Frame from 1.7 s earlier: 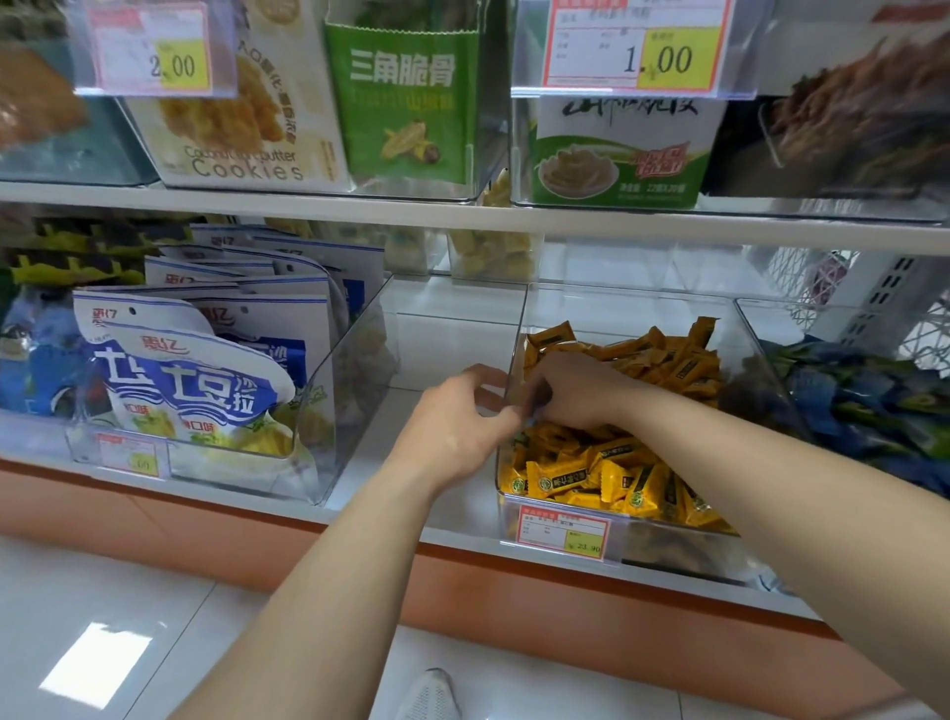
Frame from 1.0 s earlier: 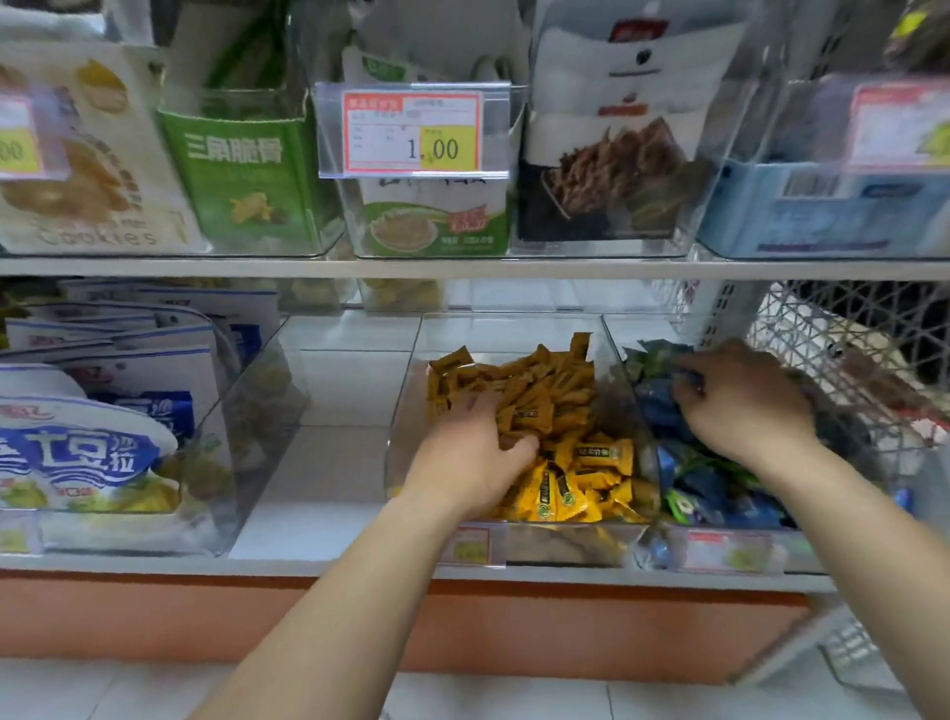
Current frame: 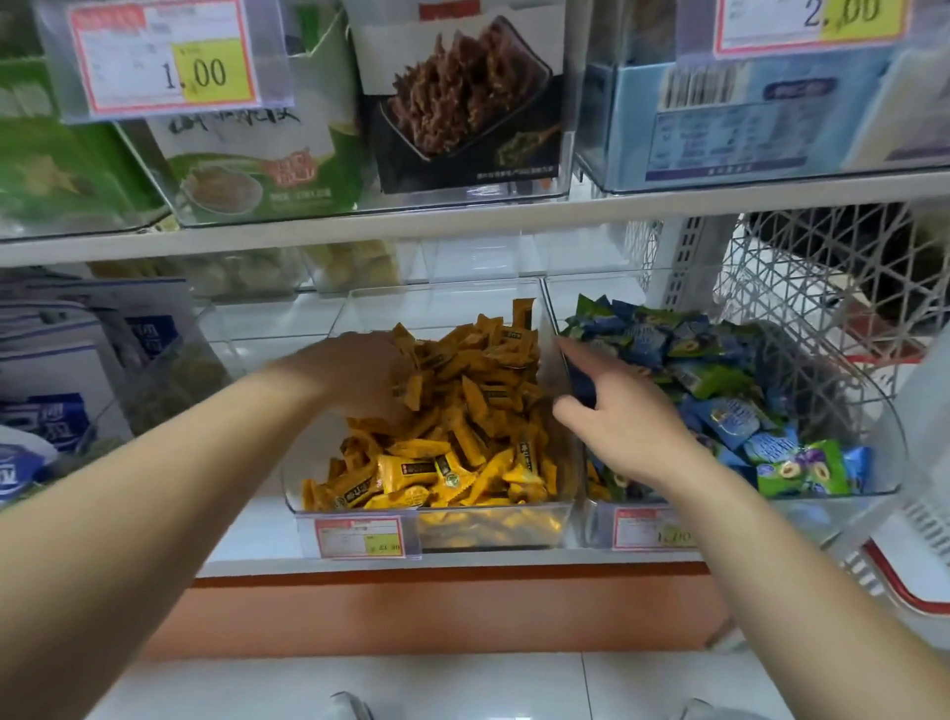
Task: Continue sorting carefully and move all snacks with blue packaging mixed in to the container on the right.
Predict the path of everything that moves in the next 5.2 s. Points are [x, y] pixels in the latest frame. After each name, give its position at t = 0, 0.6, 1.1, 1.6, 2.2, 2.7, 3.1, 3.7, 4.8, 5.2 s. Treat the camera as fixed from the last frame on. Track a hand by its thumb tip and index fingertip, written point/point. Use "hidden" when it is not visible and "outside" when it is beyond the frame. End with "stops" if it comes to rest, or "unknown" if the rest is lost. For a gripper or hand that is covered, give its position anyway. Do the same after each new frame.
bunch of yellow snack packets: [453, 416] [447, 374] [448, 434] [467, 455] [470, 378] [461, 369] [465, 368] [472, 444] [448, 377] [453, 391]
left hand: [413, 418]/[403, 403] [529, 480]/[539, 415] [471, 443]/[481, 407] [539, 423]/[493, 435] [485, 458]/[506, 430] [485, 447]/[493, 451] [489, 449]/[501, 454] [518, 349]/[520, 331] [522, 441]/[492, 419] [534, 487]/[493, 417]
right hand: [555, 396]/[542, 335] [557, 393]/[550, 325] [555, 395]/[548, 328] [559, 394]/[555, 327] [555, 395]/[553, 326] [555, 395]/[554, 326] [554, 395]/[552, 328] [543, 379]/[542, 317] [579, 378]/[608, 335] [558, 408]/[557, 352]

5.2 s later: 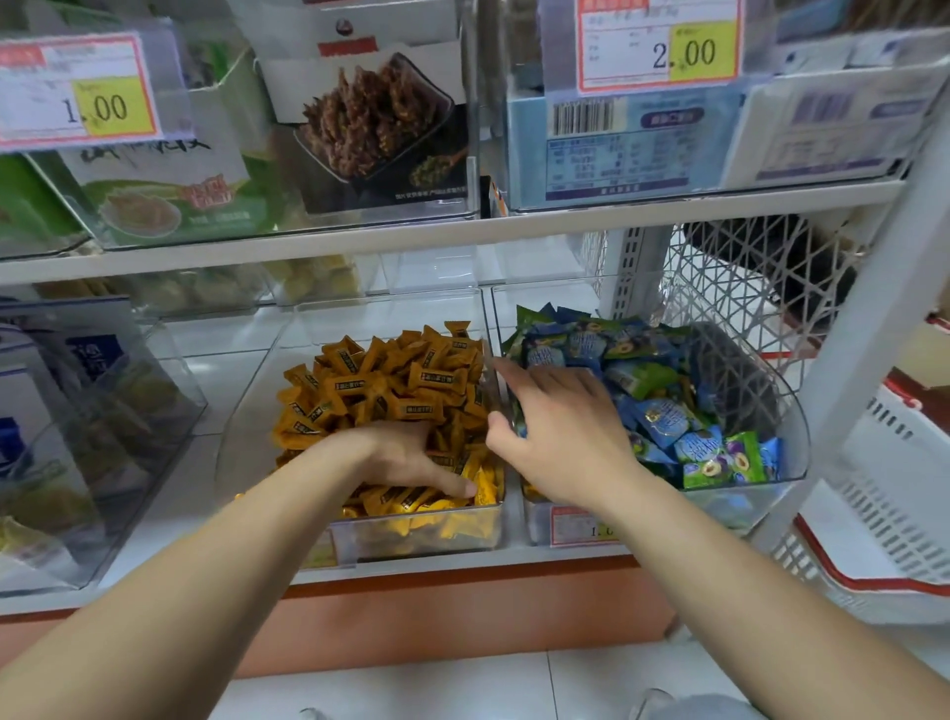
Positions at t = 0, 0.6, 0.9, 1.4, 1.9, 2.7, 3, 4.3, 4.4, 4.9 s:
bunch of yellow snack packets: [401, 401] [388, 396] [397, 442] [402, 432] [431, 436] [375, 432] [427, 439] [377, 434] [383, 434] [422, 436]
left hand: [480, 490]/[446, 424] [457, 469]/[455, 434] [424, 411]/[414, 374] [455, 362]/[451, 338] [485, 376]/[473, 358] [442, 368]/[424, 391] [468, 367]/[456, 347] [384, 400]/[387, 364] [388, 418]/[397, 365] [434, 364]/[424, 362]

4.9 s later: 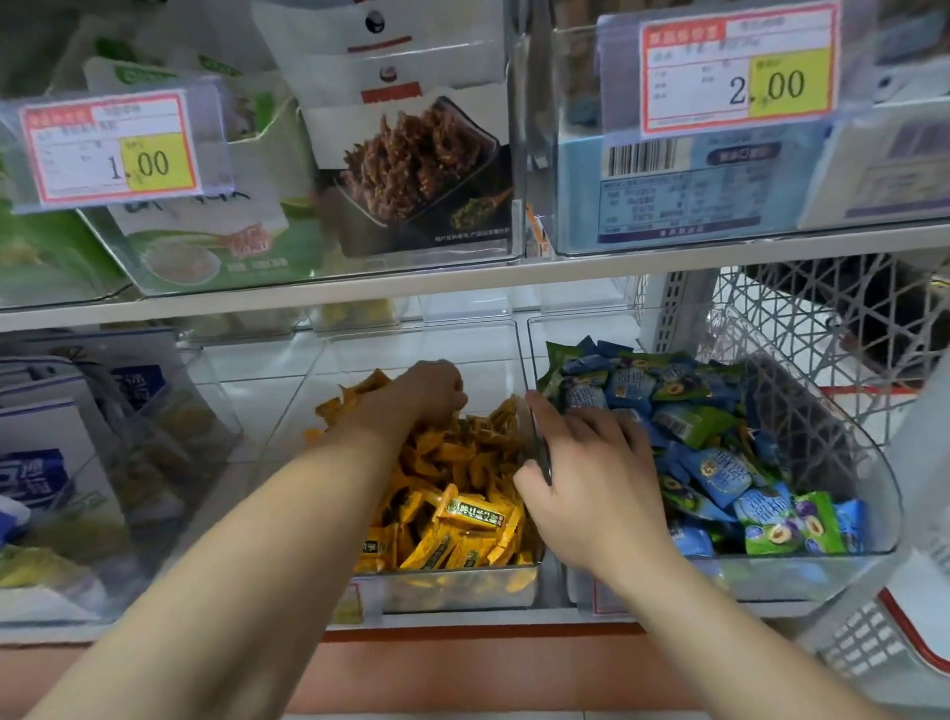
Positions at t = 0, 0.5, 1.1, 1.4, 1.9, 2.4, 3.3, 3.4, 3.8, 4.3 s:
small blue-green snack packet: hidden hidden [436, 367] [465, 417] [605, 420] hidden hidden hidden hidden hidden
bunch of yellow snack packets: [453, 475] [442, 480] [433, 494] [433, 494] [433, 494] [383, 487] [412, 488] [429, 487] [437, 484] [442, 471]
left hand: [466, 397]/[456, 395] [478, 434]/[465, 409] [448, 370]/[439, 336] [465, 420]/[461, 402] [351, 452]/[354, 416] [276, 455]/[278, 432] [274, 455]/[278, 419] [276, 456]/[278, 415] [265, 456]/[266, 418] [275, 455]/[276, 420]
right hand: [531, 460]/[534, 396] [530, 460]/[533, 396] [511, 449]/[531, 394] [493, 400]/[466, 401] [589, 418]/[599, 406] [289, 435]/[295, 423] [301, 460]/[316, 454] [308, 500]/[340, 465] [351, 480]/[389, 442] [428, 429]/[447, 419]

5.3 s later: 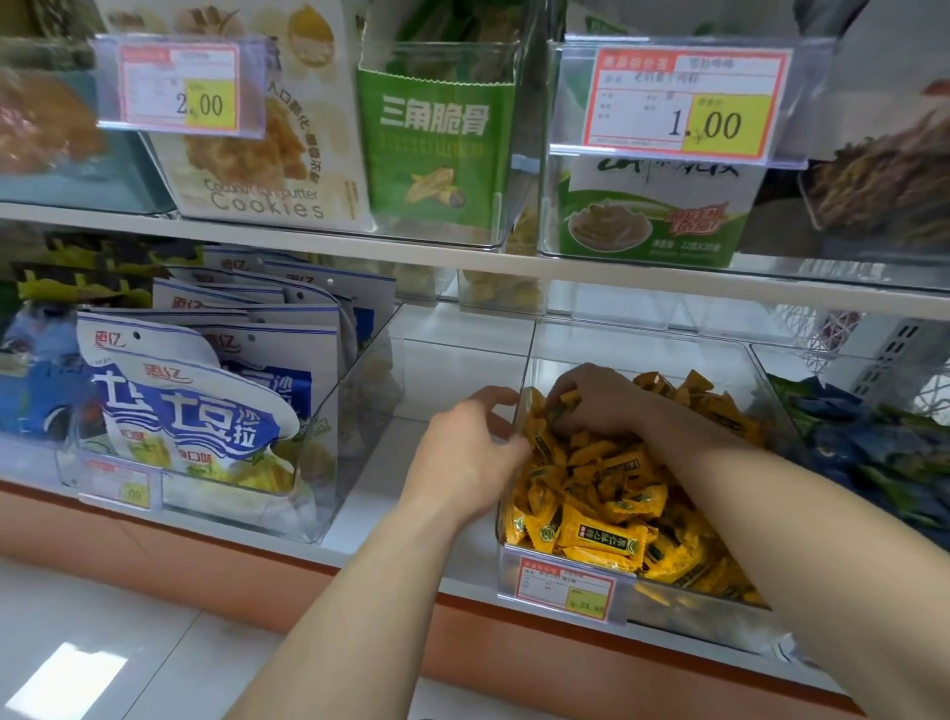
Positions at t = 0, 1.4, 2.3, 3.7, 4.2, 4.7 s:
bunch of yellow snack packets: [609, 475] [651, 479] [615, 482] [620, 489] [632, 476] [650, 467]
left hand: [524, 431]/[520, 391] [557, 412]/[538, 359] [534, 418]/[525, 391] [521, 437]/[519, 389] [567, 417]/[556, 360] [623, 431]/[581, 462]
right hand: [553, 428]/[546, 408] [799, 435]/[792, 408] [567, 443]/[569, 412] [554, 445]/[555, 412] [656, 409]/[660, 384] [628, 418]/[684, 412]

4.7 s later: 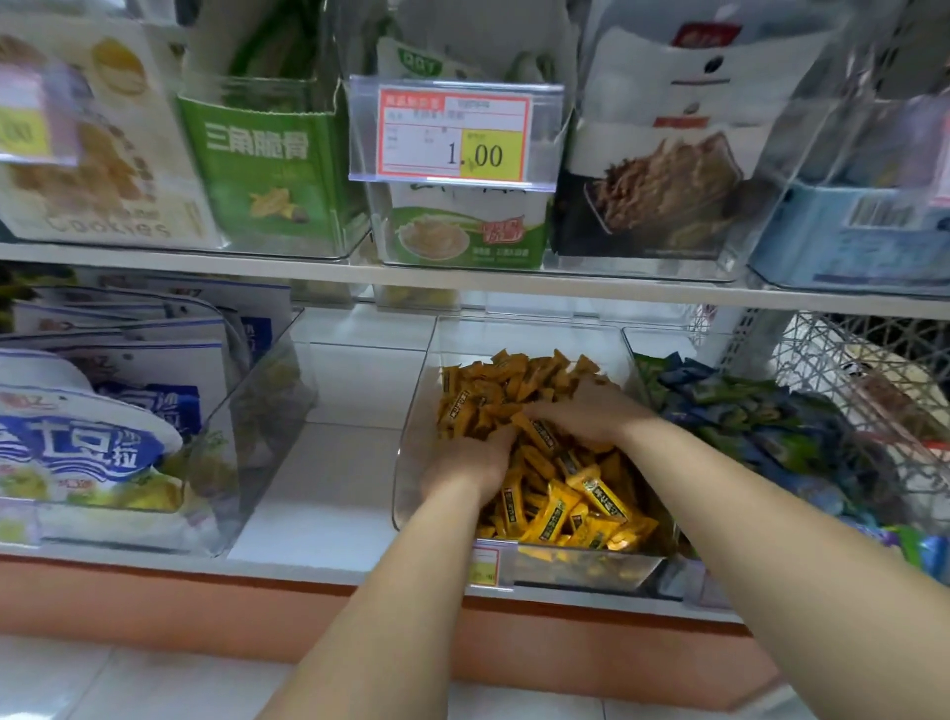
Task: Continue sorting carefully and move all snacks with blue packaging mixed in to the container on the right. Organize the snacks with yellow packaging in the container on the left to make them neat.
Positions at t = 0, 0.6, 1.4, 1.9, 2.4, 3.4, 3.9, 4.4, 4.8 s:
bunch of yellow snack packets: [542, 445] [537, 448] [525, 427] [528, 411] [531, 432] [543, 445] [538, 436] [539, 422] [535, 437]
left hand: [511, 416]/[482, 448] [509, 400]/[540, 441] [482, 368]/[530, 386] [470, 354]/[523, 373] [471, 343]/[517, 368] [542, 400]/[507, 405] [513, 367]/[529, 386] [484, 336]/[546, 368] [466, 337]/[530, 368]
right hand: [515, 403]/[573, 393] [516, 390]/[547, 403] [527, 352]/[518, 388] [550, 341]/[544, 371] [552, 341]/[544, 360] [502, 378]/[532, 397] [496, 362]/[497, 399] [538, 332]/[534, 362] [560, 326]/[543, 349]

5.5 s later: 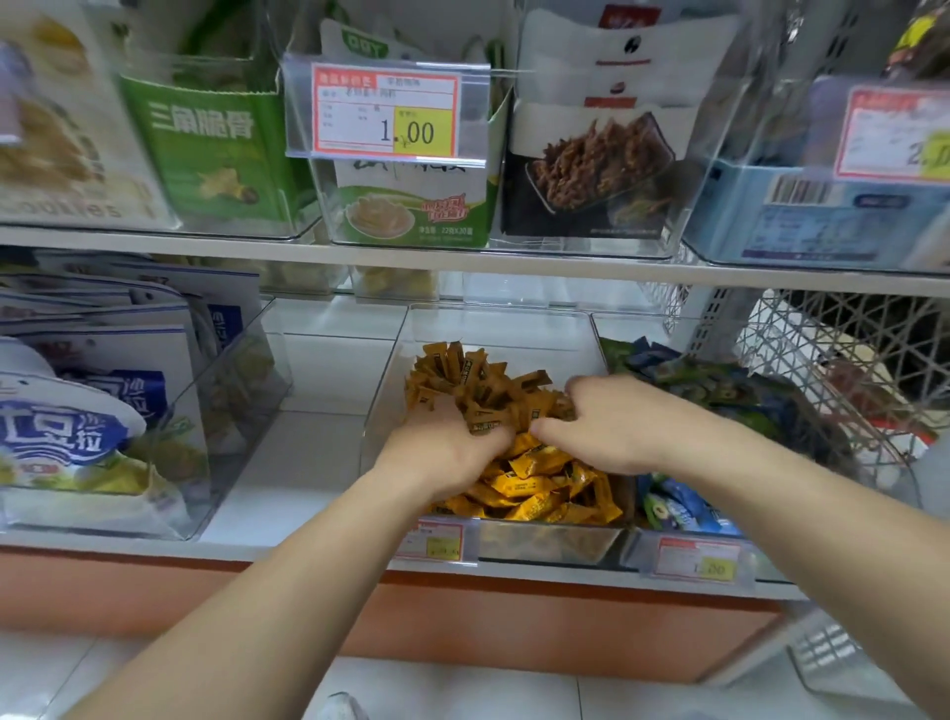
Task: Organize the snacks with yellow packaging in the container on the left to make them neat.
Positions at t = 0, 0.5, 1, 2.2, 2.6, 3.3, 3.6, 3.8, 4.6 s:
bunch of yellow snack packets: [512, 430] [486, 428] [489, 425] [489, 406] [495, 417] [518, 417] [579, 423] [522, 416] [522, 416]
left hand: [521, 425]/[466, 410] [501, 431]/[447, 454] [499, 424]/[465, 431] [445, 350]/[491, 372] [429, 327]/[480, 348] [546, 485]/[540, 444] [580, 426]/[577, 391] [676, 481]/[666, 416] [650, 484]/[624, 395]
right hand: [526, 420]/[568, 433] [495, 404]/[557, 390] [500, 414]/[554, 392] [525, 349]/[496, 374] [546, 317]/[514, 350] [652, 403]/[650, 365] [735, 463]/[709, 426] [698, 502]/[666, 453] [690, 462]/[690, 444]

